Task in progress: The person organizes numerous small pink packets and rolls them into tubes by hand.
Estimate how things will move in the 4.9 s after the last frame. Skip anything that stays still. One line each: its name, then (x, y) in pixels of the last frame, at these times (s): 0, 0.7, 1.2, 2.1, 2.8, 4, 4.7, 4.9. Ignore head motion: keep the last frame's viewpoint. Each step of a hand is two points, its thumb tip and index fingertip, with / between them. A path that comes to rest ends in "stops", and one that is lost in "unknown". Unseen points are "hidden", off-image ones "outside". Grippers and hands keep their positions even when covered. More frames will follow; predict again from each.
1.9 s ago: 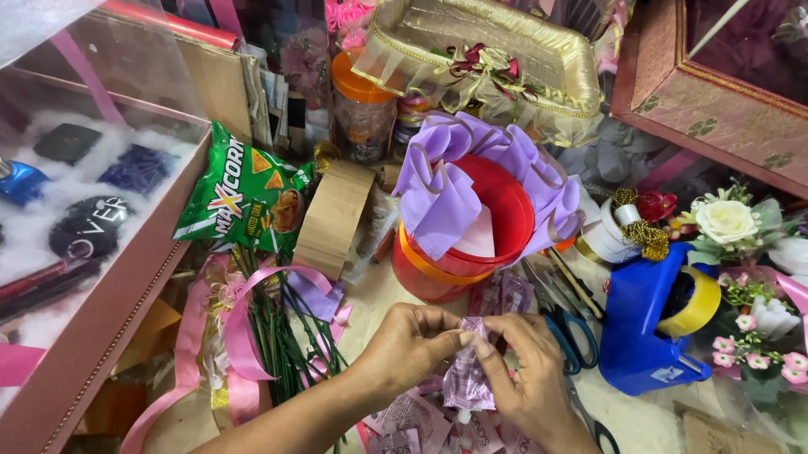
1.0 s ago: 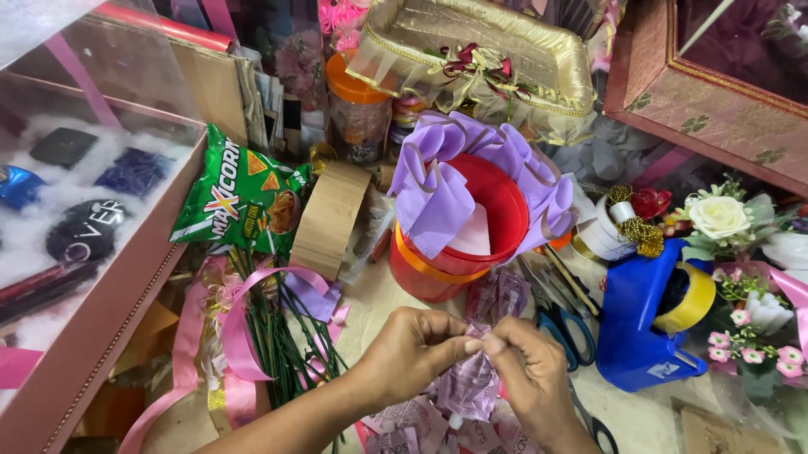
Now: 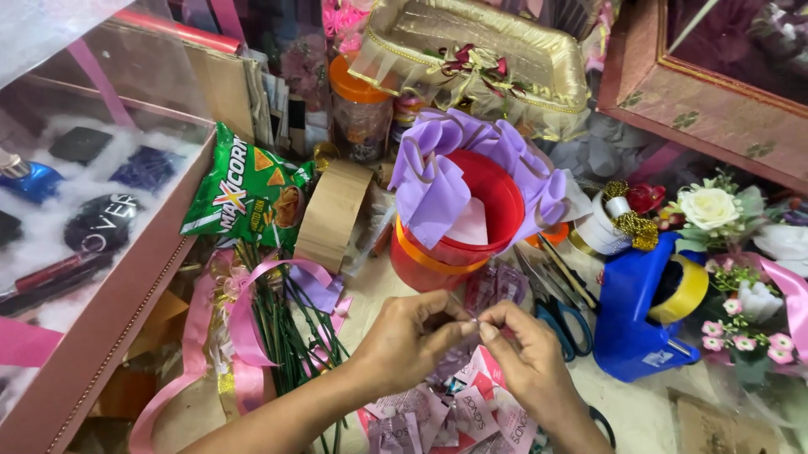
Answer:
small shiny pink packet: (457, 353) (469, 344) (491, 346) (529, 288) (516, 291) stops
small shiny pink packet: hidden hidden hidden (421, 364) (425, 359) (422, 338) (437, 290) (441, 303)
red bucket with purple paper ruffles: (456, 218) (456, 218) (456, 218) (449, 202) (450, 191) stops
pale pink Pond's sachet: hidden (518, 437) (518, 437) (518, 437) (518, 437) (518, 437) (513, 398) (507, 380)
pink and red Pond's sachet: hidden hidden (485, 370) (485, 370) (485, 370) hidden (490, 350) (492, 331)
left hand: (477, 330)/(469, 333) (481, 328)/(480, 308) (463, 329)/(483, 319) (433, 296)/(442, 253) (448, 392)/(431, 347) (422, 329)/(427, 325) (436, 276)/(428, 255) (436, 301)/(424, 259)
right hand: (483, 327)/(478, 334) (503, 320)/(492, 340) (499, 325)/(478, 349) (535, 305)/(528, 286) (516, 316)/(516, 309) (462, 343)/(450, 330) (387, 429)/(388, 352) (388, 400)/(389, 340)

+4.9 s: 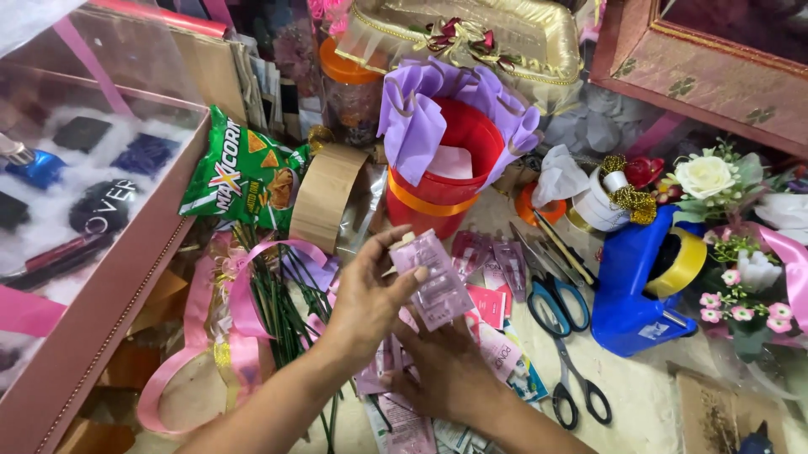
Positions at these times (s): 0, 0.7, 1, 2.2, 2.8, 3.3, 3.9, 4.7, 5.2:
small shiny pink packet: (432, 279) (434, 327) (431, 320) (429, 332) (434, 337) (427, 337) (430, 347) (435, 342) (433, 352)
pale pink Pond's sachet: (497, 352) (475, 384) stops
left hand: (425, 275)/(414, 235) (430, 315)/(428, 311) (421, 312)/(413, 313) (428, 323)/(435, 319) (415, 309)/(438, 289) (427, 325)/(438, 329) (424, 330)/(443, 324) (429, 326)/(444, 333) (434, 333)/(447, 340)
right hand: (383, 373)/(383, 317) (443, 318)/(452, 332) (455, 313)/(436, 308) (441, 323)/(426, 306) (451, 320)/(436, 300) (447, 323)/(427, 303) (456, 333)/(435, 321) (476, 294)/(450, 323) (450, 331)/(452, 342)

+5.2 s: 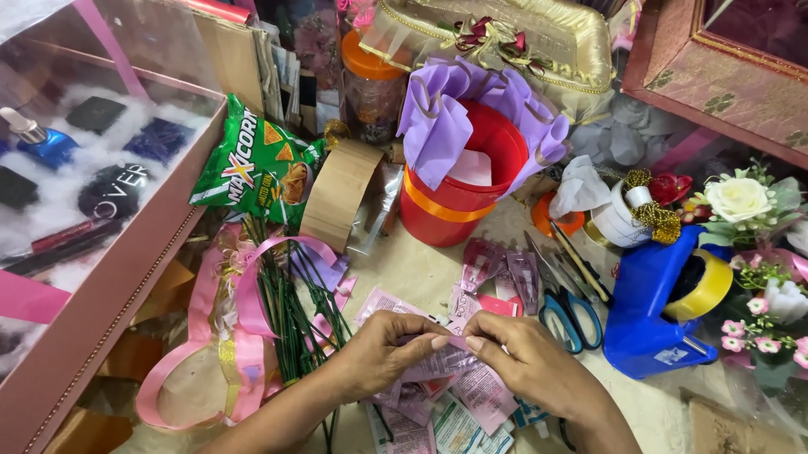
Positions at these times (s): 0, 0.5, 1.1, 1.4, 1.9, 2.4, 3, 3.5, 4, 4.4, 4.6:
left hand: (446, 340)/(457, 347) (448, 344)/(460, 344) (442, 331)/(407, 360) (448, 339)/(420, 365) (436, 319)/(412, 351) (447, 342)/(456, 354) (435, 341)/(467, 338) (445, 339)/(461, 346) (445, 337)/(457, 342) (453, 349)/(455, 358) (453, 350)/(455, 350)
right hand: (463, 339)/(462, 350) (465, 331)/(466, 350) (466, 328)/(482, 346) (454, 335)/(470, 355) (450, 332)/(465, 356) (469, 338)/(451, 331) (474, 339)/(471, 345) (468, 337)/(456, 338) (458, 332)/(474, 342) (457, 335)/(479, 353) (454, 338)/(469, 358)

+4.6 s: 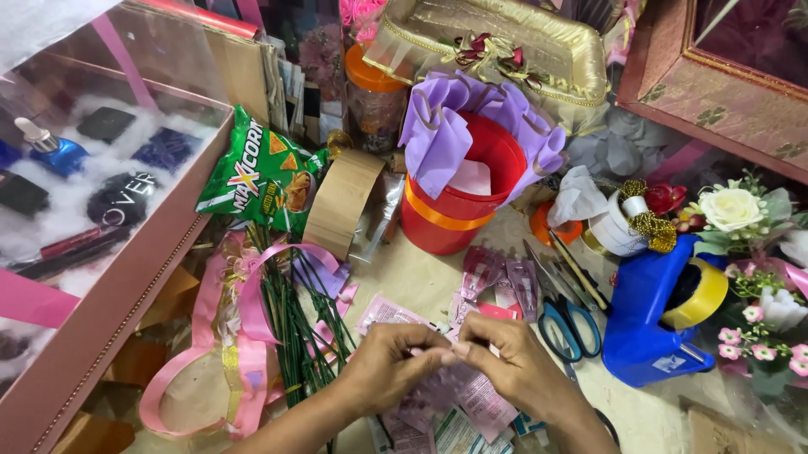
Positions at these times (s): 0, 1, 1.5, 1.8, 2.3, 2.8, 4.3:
small shiny pink packet: (443, 376) (442, 356) (438, 341) (438, 343) (432, 349) (433, 348) (427, 354)
left hand: (453, 356)/(455, 356) (441, 327)/(443, 330) (429, 315)/(427, 322) (429, 315)/(440, 322) (423, 308)/(432, 327) (426, 312)/(427, 335) (428, 326)/(421, 334)
right hand: (453, 344)/(468, 364) (448, 329)/(443, 343) (444, 331)/(428, 327) (452, 332)/(439, 307) (456, 332)/(433, 309) (454, 335)/(434, 307) (436, 332)/(429, 346)

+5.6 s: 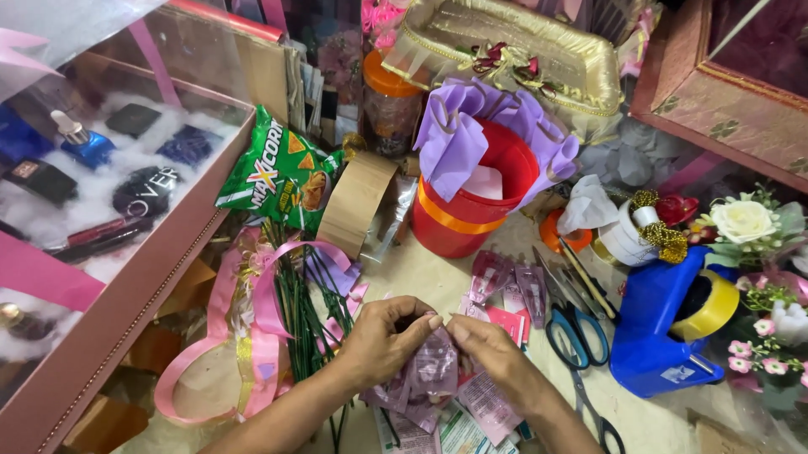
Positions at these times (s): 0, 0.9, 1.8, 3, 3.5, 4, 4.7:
left hand: (436, 319)/(435, 329) (443, 327)/(444, 325) (452, 339)/(447, 326) (438, 337)/(439, 324) (444, 336)/(439, 319) (445, 330)/(447, 313) (450, 336)/(459, 340)
right hand: (453, 324)/(419, 328) (448, 334)/(451, 355) (453, 327)/(455, 349) (443, 330)/(438, 339) (451, 327)/(441, 332) (458, 333)/(445, 300) (467, 339)/(455, 339)

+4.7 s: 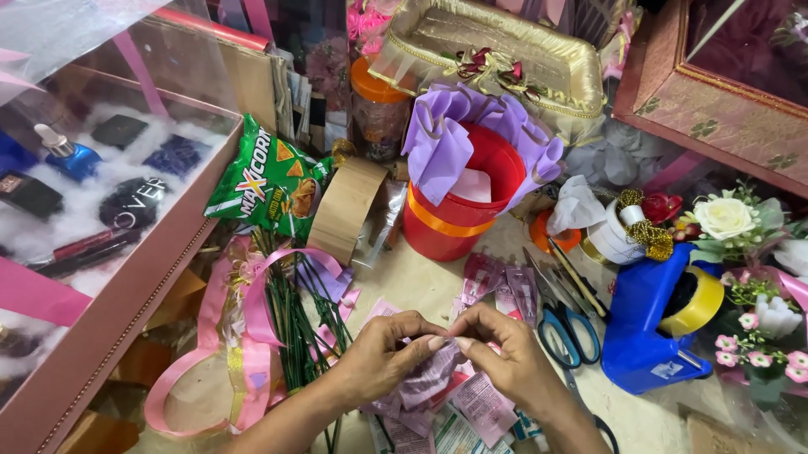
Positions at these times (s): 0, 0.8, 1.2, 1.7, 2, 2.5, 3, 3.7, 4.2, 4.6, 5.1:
small shiny pink packet: (431, 372) (432, 376) (432, 378) (432, 375) (435, 375) (438, 373) (428, 351) (436, 364) (433, 365) (433, 360) (434, 368)
left hand: (443, 339)/(453, 342) (453, 352)/(453, 361) (453, 355)/(449, 358) (446, 345)/(445, 352) (449, 351)/(454, 358) (451, 353)/(452, 349) (426, 316)/(428, 322) (439, 337)/(445, 332) (435, 338)/(437, 337) (430, 333)/(431, 332) (435, 339)/(438, 344)
right hand: (460, 341)/(449, 342) (461, 352)/(461, 358) (450, 353)/(458, 358) (445, 345)/(454, 354) (453, 340)/(461, 353) (454, 333)/(465, 356) (466, 320)/(451, 331) (457, 332)/(455, 343) (451, 333)/(443, 328) (457, 328)/(447, 344) (449, 342)/(442, 351)

